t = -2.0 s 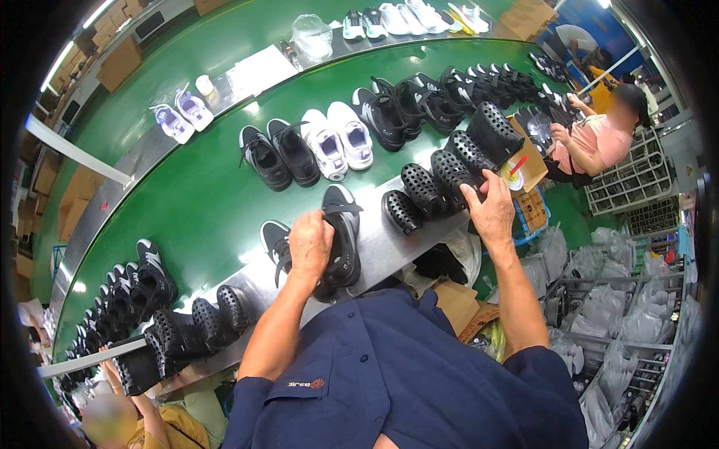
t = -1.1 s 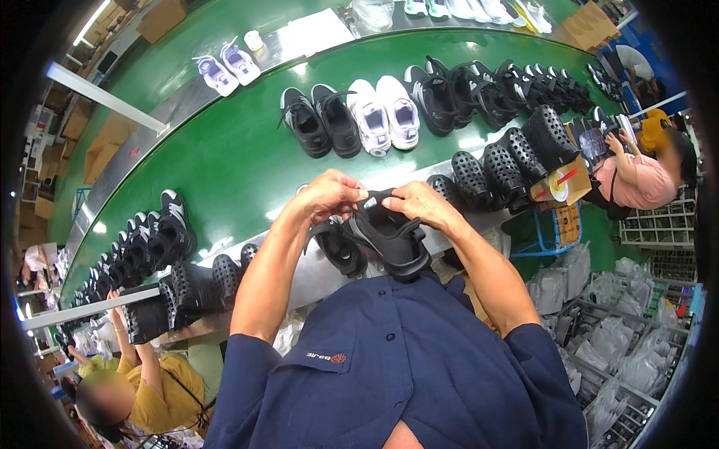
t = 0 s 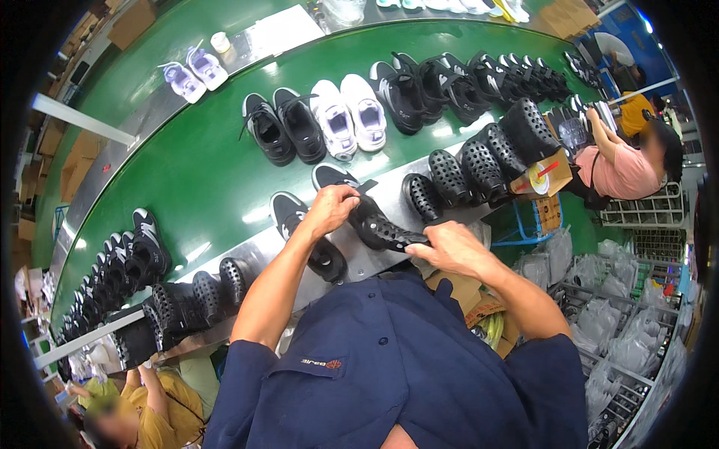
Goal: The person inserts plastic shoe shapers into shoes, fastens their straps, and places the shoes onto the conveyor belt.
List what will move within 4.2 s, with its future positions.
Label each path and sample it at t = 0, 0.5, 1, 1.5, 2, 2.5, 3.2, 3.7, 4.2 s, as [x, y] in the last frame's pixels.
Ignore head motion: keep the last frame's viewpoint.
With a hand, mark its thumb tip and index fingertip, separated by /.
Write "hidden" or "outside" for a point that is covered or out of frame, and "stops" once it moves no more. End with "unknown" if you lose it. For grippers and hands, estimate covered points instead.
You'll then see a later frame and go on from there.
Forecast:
black and grey strap sneaker, left foot: [308, 237] [308, 237] [308, 237] [297, 244] [292, 250] [270, 252] [300, 222] [284, 221] [287, 224]
black and grey strap sneaker, right foot: [354, 204] [361, 199] [361, 197] [346, 220] [335, 212] stops
black perforated plastic shoe shaper: [393, 233] [372, 218] hidden hidden hidden hidden hidden hidden hidden
black perforated plastic shoe shaper: hidden hidden hidden hidden [162, 330] [285, 272] [345, 270] [324, 249] hidden
left hand: [356, 201]/[356, 196] [360, 213]/[365, 186] [363, 229]/[340, 200] [312, 268]/[289, 254] [169, 348]/[159, 352] [255, 270]/[228, 251] [317, 254]/[311, 237] [314, 228]/[308, 226] [302, 229]/[295, 222]
right hand: [412, 250]/[437, 249] [382, 222]/[392, 203] [383, 205]/[387, 200] [373, 241]/[389, 220] [326, 263]/[335, 251] [278, 276]/[279, 266] [357, 278]/[380, 263] [322, 251]/[334, 235] [313, 241]/[312, 235]

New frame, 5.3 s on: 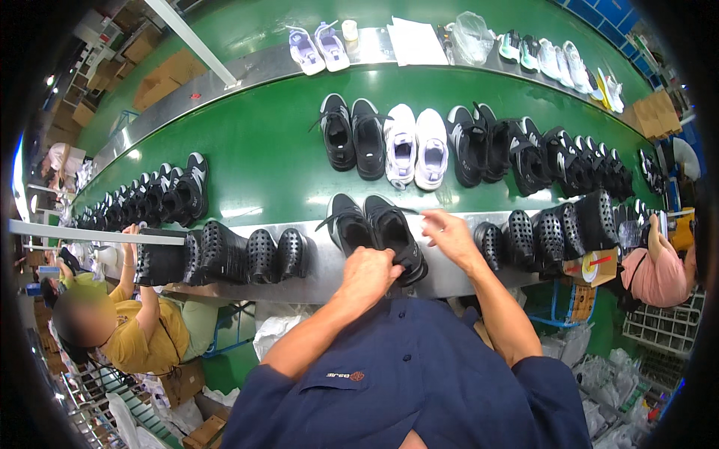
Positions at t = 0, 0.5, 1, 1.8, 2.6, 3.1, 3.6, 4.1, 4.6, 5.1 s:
black and grey strap sneaker, left foot: [351, 228] [241, 147] [225, 162] stops
black and grey strap sneaker, right foot: [394, 238] [272, 152] [256, 161] stops
black and grey strap sneaker, left foot: [337, 131] [337, 131] [329, 120] [257, 134] [378, 227] stops
black and grey strap sneaker, right foot: [368, 138] [368, 138] [358, 131] [298, 116] [414, 224] [432, 256] [423, 212] [426, 254] [431, 258] [438, 235]
white and lilac sneaker, left foot: [400, 145] [400, 145] [395, 143] hidden [292, 162] stops
white and lilac sneaker, right foot: [430, 148] [430, 148] [424, 141] [332, 125] [325, 157] stops
left hand: [400, 271]/[387, 264] [261, 187]/[262, 176] [361, 178]/[360, 148] [297, 190]/[294, 170] [415, 234]/[409, 224] [425, 218]/[429, 203] [436, 226]/[437, 221] [412, 210]/[406, 219] [418, 225]/[410, 232] [411, 228]/[409, 223]
right hand: [422, 226]/[421, 215] [445, 214]/[448, 205] [400, 190]/[408, 170] [346, 187]/[340, 169] [425, 240]/[428, 237] [436, 229]/[446, 239] [429, 237]/[435, 235] [439, 239]/[444, 240] [433, 237]/[438, 236] [538, 240]/[550, 235]

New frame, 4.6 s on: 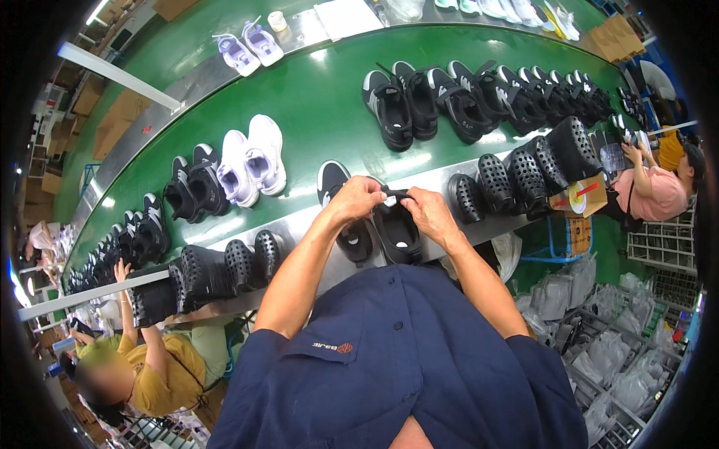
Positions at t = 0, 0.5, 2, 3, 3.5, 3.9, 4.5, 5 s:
black and grey strap sneaker, left foot: [344, 213] [344, 213] [344, 213] [344, 213] [344, 213] [344, 213] [348, 195] [354, 195]
black and grey strap sneaker, right foot: [395, 228] [392, 203] [388, 202] [380, 198] stops
black perforated plastic shoe shaper: [526, 175] [521, 169] [407, 220] hidden hidden hidden hidden hidden
black perforated plastic shoe shaper: hidden hidden hidden [179, 287] [194, 279] [268, 211] [366, 245] [393, 238]
left hand: [384, 196]/[378, 205] [378, 200]/[375, 196] [398, 204]/[393, 183] [334, 247]/[327, 240] [203, 299]/[186, 301] [287, 259]/[255, 253] [343, 209]/[343, 205] [364, 221]/[362, 215]
right hand: [402, 203]/[408, 201] [512, 182]/[524, 175] [414, 224]/[427, 206] [432, 223]/[450, 217] [369, 239]/[378, 234] [303, 215]/[303, 209] [373, 265]/[396, 241] [411, 248]/[435, 239]

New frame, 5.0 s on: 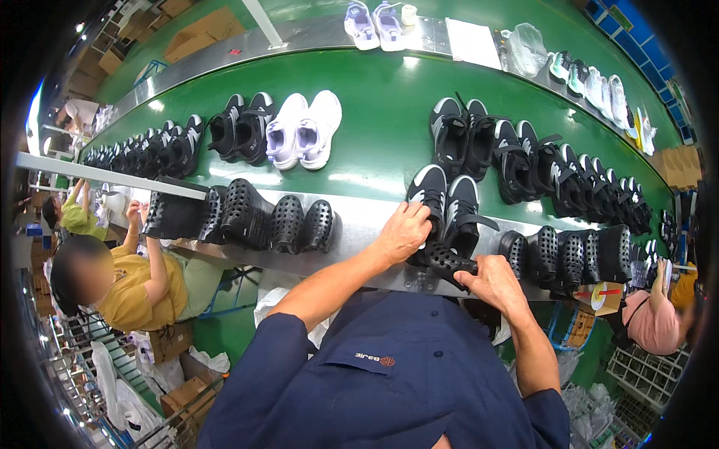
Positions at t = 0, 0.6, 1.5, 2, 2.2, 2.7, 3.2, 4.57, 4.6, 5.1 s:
black and grey strap sneaker, left foot: [425, 208] [412, 206] [409, 217] [407, 220] [402, 222] [385, 258] [399, 270] [380, 218] stops
black perforated plastic shoe shaper: [445, 262] [416, 236] hidden hidden hidden hidden hidden hidden hidden hidden
left hand: [422, 235]/[423, 228] [416, 221]/[414, 215] [393, 231]/[401, 213] [388, 242]/[390, 234] [376, 248]/[363, 224] [355, 268]/[368, 229] [358, 261]/[387, 229] [372, 245]/[360, 229] [373, 246]/[360, 231] [439, 250]/[429, 247]
right hand: [459, 277]/[480, 278] [410, 250]/[429, 236] [405, 249]/[411, 256] [401, 253]/[404, 263] [395, 251]/[395, 261] [406, 270]/[400, 252] [394, 251]/[402, 251] [395, 244]/[400, 236] [400, 245]/[405, 237] [431, 251]/[426, 260]

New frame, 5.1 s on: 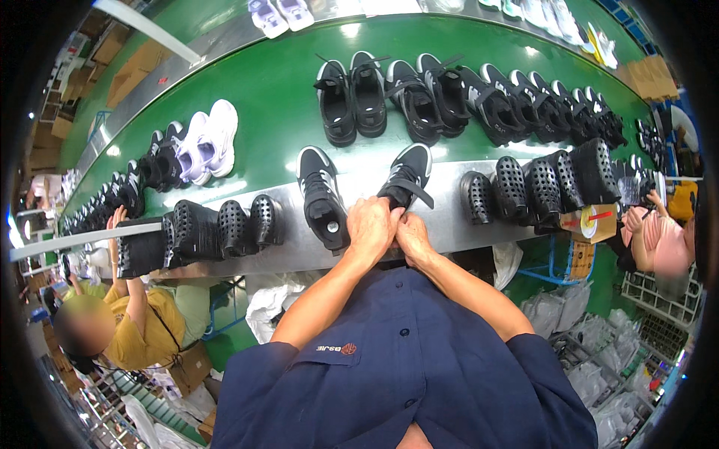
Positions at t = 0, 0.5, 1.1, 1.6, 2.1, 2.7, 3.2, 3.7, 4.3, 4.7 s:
black and grey strap sneaker, left foot: [322, 198] [322, 198] [322, 198] [322, 198] [322, 198] [322, 198] [322, 198] [325, 199] [231, 146] [219, 131]
black and grey strap sneaker, right foot: [404, 185] [409, 187] [389, 197] [383, 207] [378, 212] [384, 203] [389, 202] [361, 189] [270, 131] [251, 125]
black and grey strap sneaker, left foot: [412, 101] [412, 101] [412, 101] [412, 101] [412, 101] [412, 101] [412, 101] [412, 101] [388, 100] [396, 56]
black and grey strap sneaker, right foot: [443, 94] [443, 94] [443, 94] [443, 94] [443, 94] [443, 94] [443, 94] [443, 94] [420, 87] [431, 59]
left hand: [396, 211]/[385, 211] [380, 194]/[378, 182] [390, 215]/[377, 223] [372, 218]/[371, 230] [371, 228]/[372, 235] [384, 231]/[380, 231] [381, 228]/[381, 218] [360, 255]/[363, 223] [286, 184]/[265, 180] [258, 173]/[252, 151]
right hand: [389, 213]/[388, 223] [390, 221]/[391, 226] [378, 228]/[388, 234] [398, 203]/[402, 217] [391, 206]/[396, 214] [402, 230]/[410, 232] [403, 226]/[413, 224] [378, 212]/[386, 205] [403, 130]/[415, 123] [404, 98]/[414, 68]

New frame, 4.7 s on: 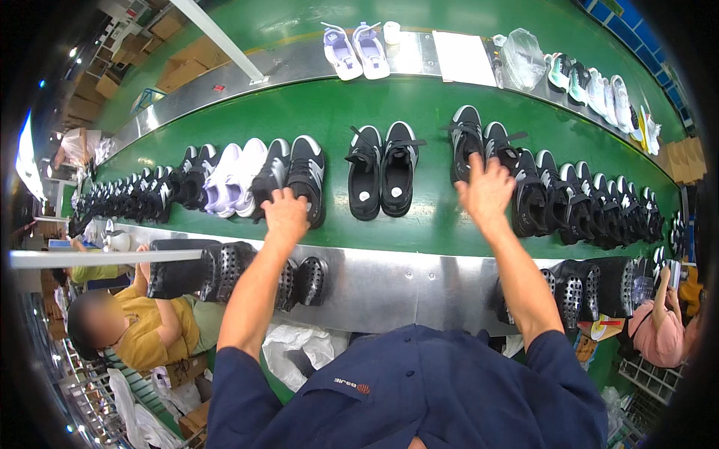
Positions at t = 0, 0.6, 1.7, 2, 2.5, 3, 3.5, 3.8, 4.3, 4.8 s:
black and grey strap sneaker, left foot: [271, 177] [259, 190] stops
black and grey strap sneaker, right foot: [306, 180] [293, 193] stops
black and grey strap sneaker, left foot: [364, 172] [375, 190] [395, 262] [395, 262] [395, 262] [395, 262] [395, 262] [395, 262] [395, 262] [392, 267]
black and grey strap sneaker, right foot: [398, 168] [410, 193] [450, 275] [446, 273] [448, 270] [456, 282] [451, 273] [450, 273] [444, 271] [441, 271]
black and grey strap sneaker, left foot: [466, 146] [450, 149] stops
black and grey strap sneaker, right foot: [499, 155] [480, 165] stops
black perforated plastic shoe shaper: hidden hidden [592, 297] [589, 290] [518, 319] [454, 316] [454, 288] hidden hidden hidden
left hand: [303, 226]/[301, 202] [381, 234]/[382, 228] [440, 270]/[443, 250] [432, 276]/[438, 261] [444, 273]/[436, 261] [448, 282]/[449, 279] [451, 275]/[468, 263] [447, 296]/[448, 250] [442, 289]/[435, 280] [390, 295]/[369, 279]
right hand: [462, 184]/[478, 155] [409, 234]/[418, 225] [454, 324]/[471, 310] [584, 310]/[604, 311] [522, 343]/[529, 347] [469, 328]/[485, 336] [440, 297]/[454, 295] [454, 294]/[470, 282] [455, 288]/[460, 279] [447, 284]/[462, 271]

